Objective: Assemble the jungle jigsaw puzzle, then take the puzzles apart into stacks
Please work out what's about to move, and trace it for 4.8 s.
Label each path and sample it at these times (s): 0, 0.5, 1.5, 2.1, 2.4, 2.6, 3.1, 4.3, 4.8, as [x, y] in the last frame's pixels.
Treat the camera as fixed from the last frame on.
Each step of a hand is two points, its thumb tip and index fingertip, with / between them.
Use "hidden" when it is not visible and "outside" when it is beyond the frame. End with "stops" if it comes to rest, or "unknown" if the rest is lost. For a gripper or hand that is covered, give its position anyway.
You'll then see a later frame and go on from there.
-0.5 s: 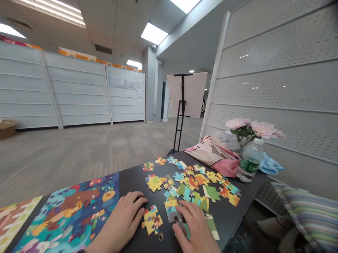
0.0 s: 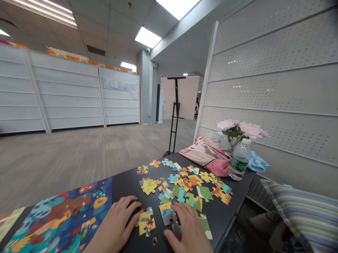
yellow-orange leopard-body puzzle piece: [155, 163] [155, 163] [155, 163] [159, 164] [150, 167] [131, 216] [127, 233] [135, 230] [137, 232]
left hand: [139, 213]/[143, 208] [138, 214]/[143, 208] [169, 184]/[166, 176] [161, 167]/[160, 162] [152, 175]/[153, 164] [132, 223]/[140, 200] [130, 239]/[136, 229] [132, 239]/[145, 228] [124, 236]/[138, 215]
right hand: [172, 232]/[170, 208] [171, 233]/[166, 219] unknown

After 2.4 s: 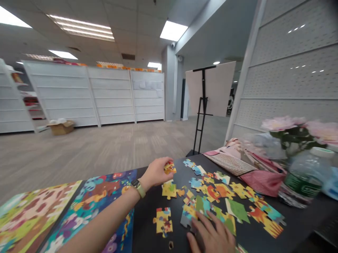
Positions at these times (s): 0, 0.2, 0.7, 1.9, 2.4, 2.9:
yellow leopard-head puzzle piece: [163, 220] [163, 220] [160, 219] [164, 231] stops
yellow-orange leopard-body puzzle piece: [170, 168] [149, 214] [144, 230] [151, 231] [151, 235] [151, 235]
yellow, teal and grey hippo puzzle piece: [188, 215] [188, 215] [188, 215] [188, 215] [188, 215] outside
left hand: [171, 176]/[173, 165] [150, 221]/[158, 200] [147, 236]/[153, 228] [148, 237]/[161, 230] [142, 230]/[156, 214] [146, 226]/[158, 219]

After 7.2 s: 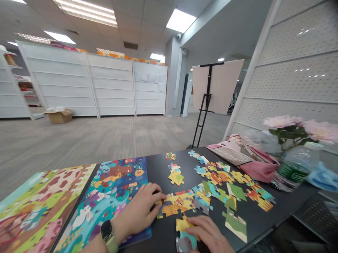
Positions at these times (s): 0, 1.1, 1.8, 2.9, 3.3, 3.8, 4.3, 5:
yellow puzzle piece with green leaf: [176, 178] [176, 178] [176, 178] [176, 178] [176, 178] [176, 178] [175, 177] [163, 180]
left hand: [159, 204]/[168, 203] [159, 204]/[169, 201] [161, 205]/[169, 203] [163, 217]/[167, 201] [161, 215]/[168, 203] [161, 216]/[168, 204] [162, 216]/[169, 203] [161, 216]/[169, 195]

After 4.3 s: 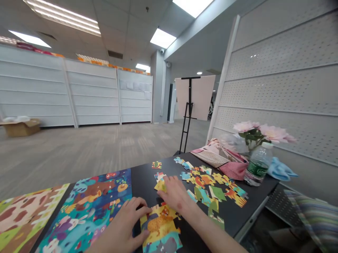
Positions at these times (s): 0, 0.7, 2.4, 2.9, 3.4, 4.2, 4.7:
yellow puzzle piece with green leaf: [161, 186] [148, 191] stops
orange tiger-striped puzzle piece: [236, 197] [236, 197] [236, 197] [237, 199] [239, 209] [203, 191] [204, 194]
green and blue puzzle piece: [188, 198] [188, 198] [188, 198] [188, 198] [188, 198] [188, 198] [195, 222]
green and cream corner puzzle piece: [218, 221] [218, 221] [218, 221] [218, 221] [218, 221] [222, 196] [220, 196]
left hand: [147, 232]/[154, 216] [146, 233]/[154, 208] unknown
right hand: [160, 191]/[163, 184] [170, 179]/[160, 169] [159, 181]/[156, 175] [246, 213]/[241, 208] [242, 209]/[244, 202] [203, 196]/[195, 188] [201, 226]/[193, 216]

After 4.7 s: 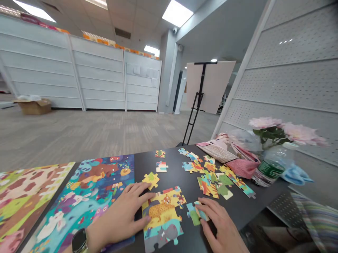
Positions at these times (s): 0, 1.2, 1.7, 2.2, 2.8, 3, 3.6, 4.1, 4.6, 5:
green and blue puzzle piece: [196, 213] hidden hidden [201, 207] stops

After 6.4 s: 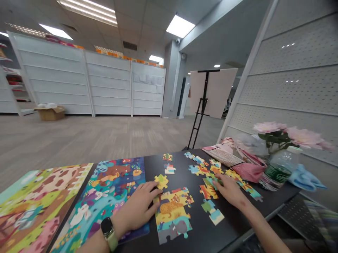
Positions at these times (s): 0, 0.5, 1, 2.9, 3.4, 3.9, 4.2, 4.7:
teal and green puzzle piece: [209, 182] [207, 182] [205, 181] hidden hidden [183, 225] [183, 225] hidden
left hand: [159, 202]/[164, 194] [158, 203]/[164, 193] [158, 203]/[164, 194] [161, 208]/[164, 189] [160, 213]/[168, 193] [161, 210]/[168, 192] [160, 210]/[168, 192] [163, 212]/[168, 193]
right hand: [213, 183]/[213, 180] [210, 182]/[207, 172] [204, 187]/[206, 181] unknown

